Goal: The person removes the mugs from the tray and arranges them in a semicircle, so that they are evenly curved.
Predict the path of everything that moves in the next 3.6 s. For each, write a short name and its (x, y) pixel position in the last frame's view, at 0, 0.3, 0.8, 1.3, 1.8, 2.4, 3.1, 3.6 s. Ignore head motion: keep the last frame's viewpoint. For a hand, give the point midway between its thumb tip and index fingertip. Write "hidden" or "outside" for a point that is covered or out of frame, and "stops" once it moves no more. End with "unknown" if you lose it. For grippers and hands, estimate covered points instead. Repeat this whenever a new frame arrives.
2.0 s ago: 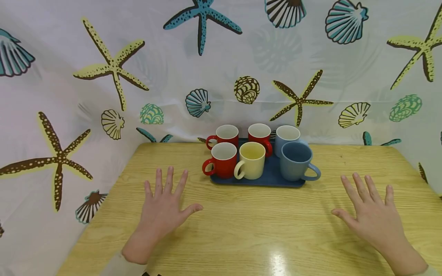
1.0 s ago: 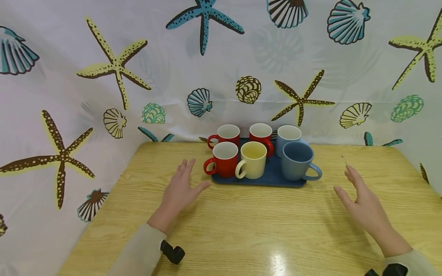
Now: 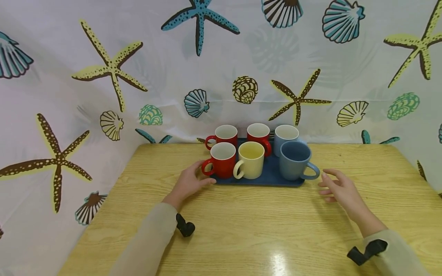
large slate-blue mug: (295, 161) (295, 161) (295, 161) (295, 160) (295, 161) (299, 165) (309, 181) (314, 196)
right hand: (302, 167) (297, 167) (291, 165) (291, 167) (292, 168) (298, 174) (310, 189) (317, 204)

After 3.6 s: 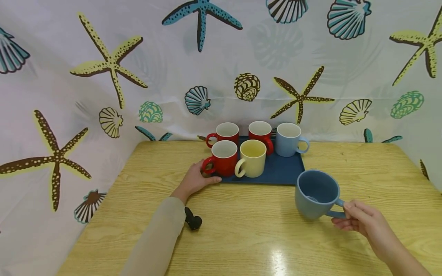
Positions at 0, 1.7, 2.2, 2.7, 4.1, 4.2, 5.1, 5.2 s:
large slate-blue mug: (317, 195) hidden (325, 245) stops

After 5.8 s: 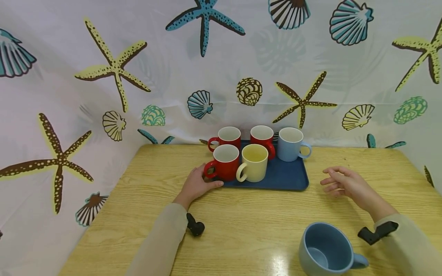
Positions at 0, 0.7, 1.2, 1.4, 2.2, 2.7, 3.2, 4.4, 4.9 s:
light blue mug with white interior: (290, 144) (290, 144) (290, 144) (290, 144) (290, 144) (290, 145) (290, 146) (300, 158) (300, 165)
right hand: (303, 168) (297, 155) (296, 148) (292, 148) (287, 145) (285, 147) (285, 147) (298, 159) (299, 165)

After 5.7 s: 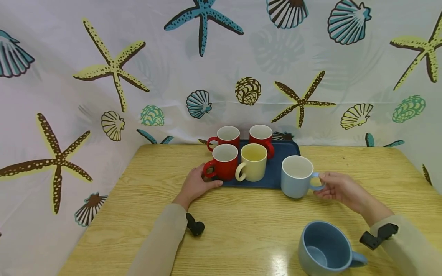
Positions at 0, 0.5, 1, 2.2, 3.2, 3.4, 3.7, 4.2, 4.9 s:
light blue mug with white interior: (297, 176) (298, 186) (301, 197) (297, 216) stops
right hand: (298, 176) (299, 183) (303, 194) (304, 209) (302, 213) (301, 211) (300, 207) (297, 200) (293, 186)

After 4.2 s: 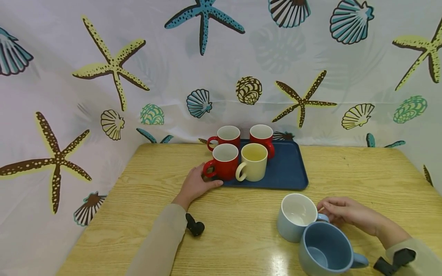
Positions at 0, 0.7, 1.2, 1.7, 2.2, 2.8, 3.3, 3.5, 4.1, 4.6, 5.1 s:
red mug with white interior: (262, 138) (262, 138) (262, 138) (262, 138) (262, 138) (262, 138) (262, 138) (261, 138) (265, 142) (272, 146) (279, 151)
right hand: (298, 201) (294, 186) (288, 172) (278, 160) (270, 147) (260, 145) (256, 144) (255, 145) (259, 148) (267, 151) (276, 154)

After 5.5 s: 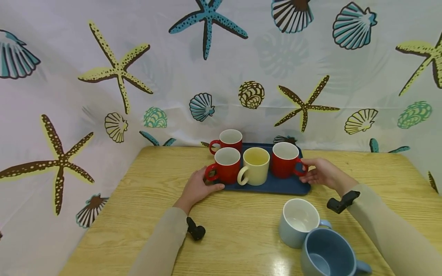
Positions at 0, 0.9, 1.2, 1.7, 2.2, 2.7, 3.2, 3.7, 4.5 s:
red mug with white interior: (285, 159) (287, 171) (285, 176) (279, 181) (275, 192) (271, 199) stops
right hand: (283, 162) (288, 171) (287, 173) (282, 177) (278, 183) (274, 187) (273, 190) (275, 187) (289, 185)

